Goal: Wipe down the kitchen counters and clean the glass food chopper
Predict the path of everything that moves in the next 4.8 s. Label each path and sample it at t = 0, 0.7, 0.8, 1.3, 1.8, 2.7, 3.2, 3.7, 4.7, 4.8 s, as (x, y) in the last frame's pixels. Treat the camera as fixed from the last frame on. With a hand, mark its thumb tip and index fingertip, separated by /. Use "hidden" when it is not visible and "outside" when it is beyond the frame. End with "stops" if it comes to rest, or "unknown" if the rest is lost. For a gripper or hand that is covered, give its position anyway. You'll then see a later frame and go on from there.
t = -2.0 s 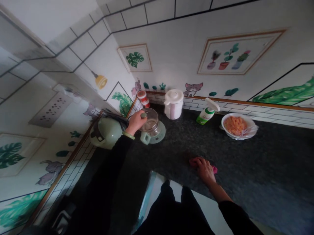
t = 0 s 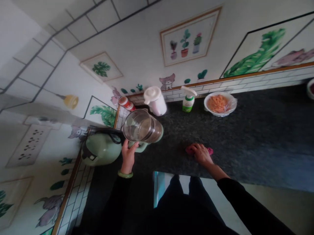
glass chopper jug with green handle: (146, 129) (188, 132) (189, 131) (190, 130) (203, 129) (209, 126) (209, 125) (208, 126) (205, 128) (204, 127)
clear lid with green knob: (136, 126) (183, 127) (184, 126) (183, 128) (191, 125) (198, 124) (199, 124) (197, 124) (195, 126) (195, 125)
pink cleaning cloth: (197, 151) (211, 150) (212, 150) (212, 148) (217, 135) (214, 124) (218, 124) (204, 123) (212, 126) (210, 127)
left hand: (138, 141)/(135, 139) (181, 142)/(176, 136) (182, 141)/(177, 135) (181, 141)/(175, 133) (201, 121)/(193, 109) stops
right hand: (196, 152)/(188, 149) (217, 147)/(217, 138) (218, 146)/(216, 138) (220, 142)/(214, 136) (215, 145)/(220, 132) (209, 123)/(202, 118) (217, 124)/(206, 118) (210, 120)/(198, 118) (218, 131)/(211, 120) (215, 126)/(205, 119)

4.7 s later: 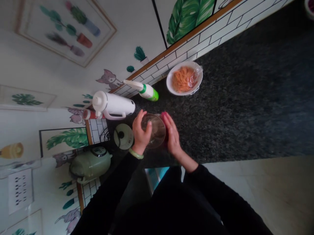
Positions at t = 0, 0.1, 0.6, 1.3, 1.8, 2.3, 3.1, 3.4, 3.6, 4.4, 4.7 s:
clear lid with green knob: (149, 129) (148, 129) (147, 131) (142, 129) stops
pink cleaning cloth: (165, 124) (168, 123) (167, 141) (161, 123) (168, 132) (164, 119) (169, 125) (167, 123) (169, 128) (163, 120) (168, 128)
left hand: (149, 122)/(144, 110) (149, 121)/(143, 110) (142, 118)/(141, 110) (150, 132)/(136, 112) (148, 126)/(141, 112) stops
right hand: (171, 129)/(164, 117) (172, 121)/(163, 112) (169, 145)/(171, 131) (159, 108)/(151, 110) (170, 138)/(166, 130) (166, 120)/(159, 113) (168, 125)/(165, 119) (167, 128)/(160, 120) (168, 133)/(160, 126) (162, 123)/(155, 115) (166, 131)/(159, 122)

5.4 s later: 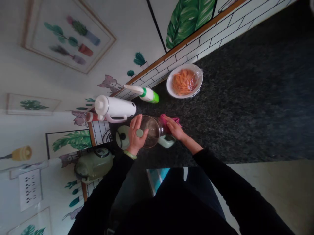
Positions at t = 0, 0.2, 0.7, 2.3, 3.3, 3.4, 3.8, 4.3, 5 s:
glass chopper jug with green handle: (153, 131) (153, 131) (153, 132) (153, 131) (152, 132) (151, 133) (146, 137) (142, 137) (141, 139)
clear lid with green knob: (143, 133) (143, 132) (144, 132) (143, 130) (142, 132) (141, 134) (139, 138) stops
pink cleaning cloth: (167, 123) (174, 128) (170, 147) hidden (181, 133) stops
green and white spray bottle: (147, 95) (147, 95) (147, 95) (147, 95) (147, 95) (147, 95) (146, 96) (156, 107) (185, 159)
left hand: (148, 129)/(142, 115) (148, 129)/(142, 115) (149, 128)/(141, 115) (147, 126)/(138, 115) (145, 127)/(137, 116) (144, 128)/(136, 118) (143, 134)/(136, 121) (143, 137)/(126, 123) (140, 138)/(128, 126)
right hand: (167, 123)/(161, 118) (173, 130)/(167, 125) (169, 149)/(158, 140) unknown

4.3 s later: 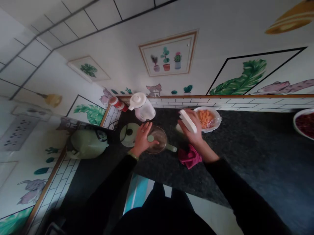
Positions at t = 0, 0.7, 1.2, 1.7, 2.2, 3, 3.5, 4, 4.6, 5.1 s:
glass chopper jug with green handle: (158, 140) (157, 141) (157, 141) (158, 141) (158, 141) (162, 140) stops
clear lid with green knob: (153, 139) (154, 138) (154, 138) (154, 138) (154, 138) (157, 136) stops
pink cleaning cloth: (189, 157) (189, 157) (189, 157) (189, 157) (189, 157) (189, 157) (189, 157) (189, 157) (193, 156) (200, 159)
green and white spray bottle: (185, 124) (182, 179) (180, 177) (188, 184) (179, 169) (179, 171) (226, 174) (242, 169) (261, 164) (261, 164)
left hand: (158, 141)/(152, 123) (158, 140)/(152, 125) (158, 139)/(152, 124) (157, 138)/(151, 124) (157, 138)/(151, 124) (160, 134)/(150, 124) (163, 136)/(152, 122) stops
right hand: (178, 122)/(179, 115) (174, 164)/(176, 162) (172, 158)/(174, 157) (181, 165)/(183, 165) (173, 162)/(175, 162) (168, 163)/(169, 163) (222, 166)/(224, 158) unknown

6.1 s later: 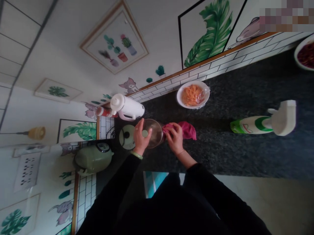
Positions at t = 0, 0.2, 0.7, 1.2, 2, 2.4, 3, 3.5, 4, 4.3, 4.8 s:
right hand: (166, 131)/(164, 129) (174, 127)/(172, 125) (166, 134)/(161, 128) (166, 135)/(161, 127) (170, 123)/(165, 120) (171, 126)/(166, 122) (166, 127)/(162, 122) (167, 124)/(164, 122) (164, 126)/(160, 123) (163, 126)/(159, 125) (169, 131)/(164, 127)

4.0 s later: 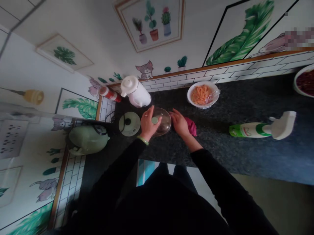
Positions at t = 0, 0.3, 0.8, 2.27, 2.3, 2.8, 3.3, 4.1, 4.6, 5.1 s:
pink cleaning cloth: (189, 127) (189, 125) (188, 127) (177, 121) (178, 120) (183, 116) (179, 112) (180, 117) (181, 117) (179, 119)
right hand: (172, 118)/(168, 114) (171, 117)/(165, 115) (177, 122)/(172, 118) (172, 116)/(170, 118) unknown

